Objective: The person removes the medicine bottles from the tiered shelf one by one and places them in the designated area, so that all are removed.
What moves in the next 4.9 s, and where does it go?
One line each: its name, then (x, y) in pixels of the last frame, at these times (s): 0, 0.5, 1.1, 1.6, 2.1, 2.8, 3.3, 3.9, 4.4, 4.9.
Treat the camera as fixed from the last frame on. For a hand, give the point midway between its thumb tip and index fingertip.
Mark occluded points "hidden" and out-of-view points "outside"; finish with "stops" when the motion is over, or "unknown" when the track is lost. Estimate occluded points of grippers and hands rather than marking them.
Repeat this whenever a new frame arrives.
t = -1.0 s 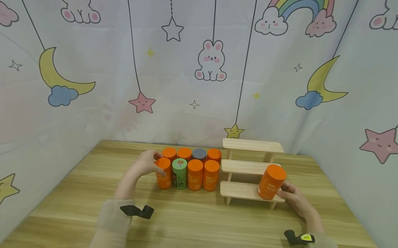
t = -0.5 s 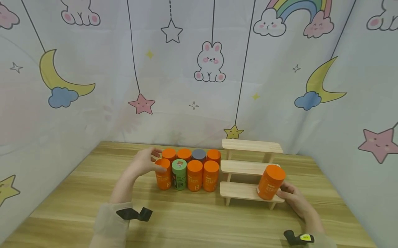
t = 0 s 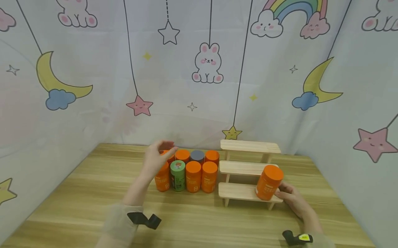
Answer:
orange medicine bottle: (269, 183) (269, 183) (269, 183) (269, 183) (269, 183) (261, 181) (241, 167) (194, 145) (156, 141) (147, 148)
left hand: (174, 146) (201, 144) (241, 155) (266, 170) (269, 175) (260, 173) (240, 160) (192, 139) (155, 134) (145, 142)

